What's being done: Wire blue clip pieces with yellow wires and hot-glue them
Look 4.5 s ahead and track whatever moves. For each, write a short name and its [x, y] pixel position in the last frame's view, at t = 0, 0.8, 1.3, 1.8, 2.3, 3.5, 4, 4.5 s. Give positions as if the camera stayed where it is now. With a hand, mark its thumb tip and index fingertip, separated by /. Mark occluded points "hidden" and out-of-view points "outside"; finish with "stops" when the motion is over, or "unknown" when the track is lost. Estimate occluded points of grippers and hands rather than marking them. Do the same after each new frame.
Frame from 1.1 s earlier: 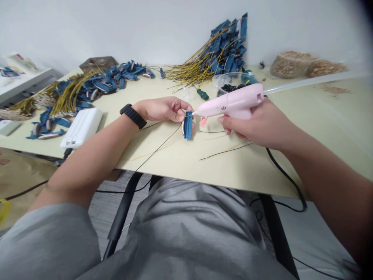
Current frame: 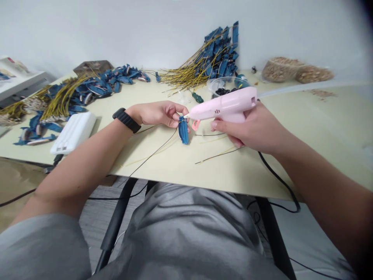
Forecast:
pink hot glue gun: [231, 106] [226, 110] [225, 110] [231, 106] [230, 110] [329, 107] stops
blue clip piece with wire: [184, 130] [185, 124] [187, 120] [187, 118] [186, 117] [186, 117] [185, 117] [184, 123]
left hand: [183, 133]/[188, 127] [185, 127]/[186, 118] [187, 123]/[187, 113] [186, 121]/[186, 111] [184, 119]/[186, 109] [186, 115]/[185, 111] [184, 115]/[183, 111] [183, 121]/[187, 116]
right hand: [205, 129]/[218, 126] [208, 133]/[220, 130] [207, 131]/[222, 133] [213, 130]/[227, 128] [213, 133]/[228, 131] [299, 120]/[305, 125] [318, 140]/[339, 138] [199, 148]/[194, 116]

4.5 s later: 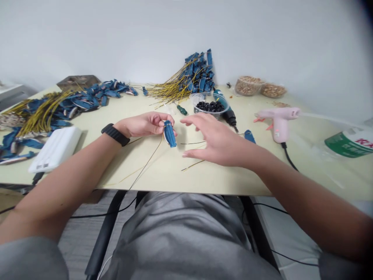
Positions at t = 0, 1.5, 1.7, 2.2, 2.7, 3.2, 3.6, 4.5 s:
blue clip piece with wire: [170, 134] [178, 132] [180, 132] [183, 130] [186, 131] stops
left hand: [167, 132]/[172, 127] [178, 135]/[172, 132] [179, 135]/[171, 134] [176, 133]/[173, 133] [165, 131]/[165, 131] [155, 130]/[154, 130] [145, 129]/[143, 130] [188, 141]/[190, 122]
right hand: [183, 156]/[177, 127] [178, 147]/[176, 125] [180, 147]/[177, 126] [182, 145]/[182, 124] [183, 144]/[184, 127] [184, 143]/[187, 128] stops

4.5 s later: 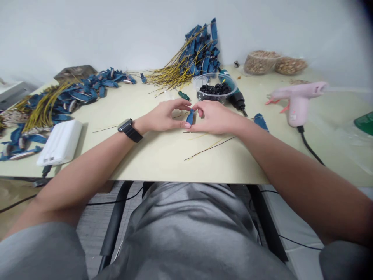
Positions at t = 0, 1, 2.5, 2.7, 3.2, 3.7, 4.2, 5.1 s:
right hand: [185, 130]/[191, 118] [200, 112]/[196, 115] [196, 112]/[194, 115] stops

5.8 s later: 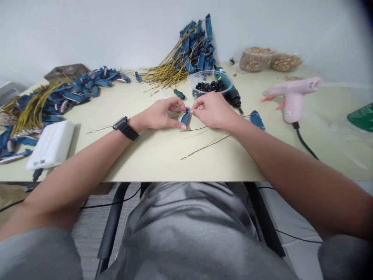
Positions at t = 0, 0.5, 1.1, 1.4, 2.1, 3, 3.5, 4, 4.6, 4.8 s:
thin yellow wire: [105, 128] [105, 128] [105, 128] [105, 128] [133, 120] [135, 71] [179, 113] [180, 119] [178, 123] [178, 123]
left hand: [187, 132]/[185, 113] [187, 133]/[184, 112] [187, 133]/[185, 111] [186, 132]/[186, 110] [154, 109]/[149, 109] [127, 79]/[134, 73] [169, 109]/[178, 115] [177, 120]/[181, 123] [180, 118]/[182, 125] [180, 119]/[182, 126]
right hand: [192, 112]/[191, 114] [192, 111]/[190, 114] [193, 108]/[192, 111] [194, 108]/[192, 111] [194, 109]/[191, 111] [194, 107]/[192, 111] [179, 114]/[188, 119] [185, 121]/[189, 123] [190, 124]/[190, 127] [188, 124]/[190, 128]

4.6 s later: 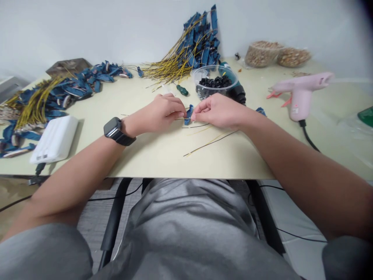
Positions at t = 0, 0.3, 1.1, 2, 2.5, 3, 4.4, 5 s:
thin yellow wire: [182, 118] [181, 119] [181, 119] [127, 116] stops

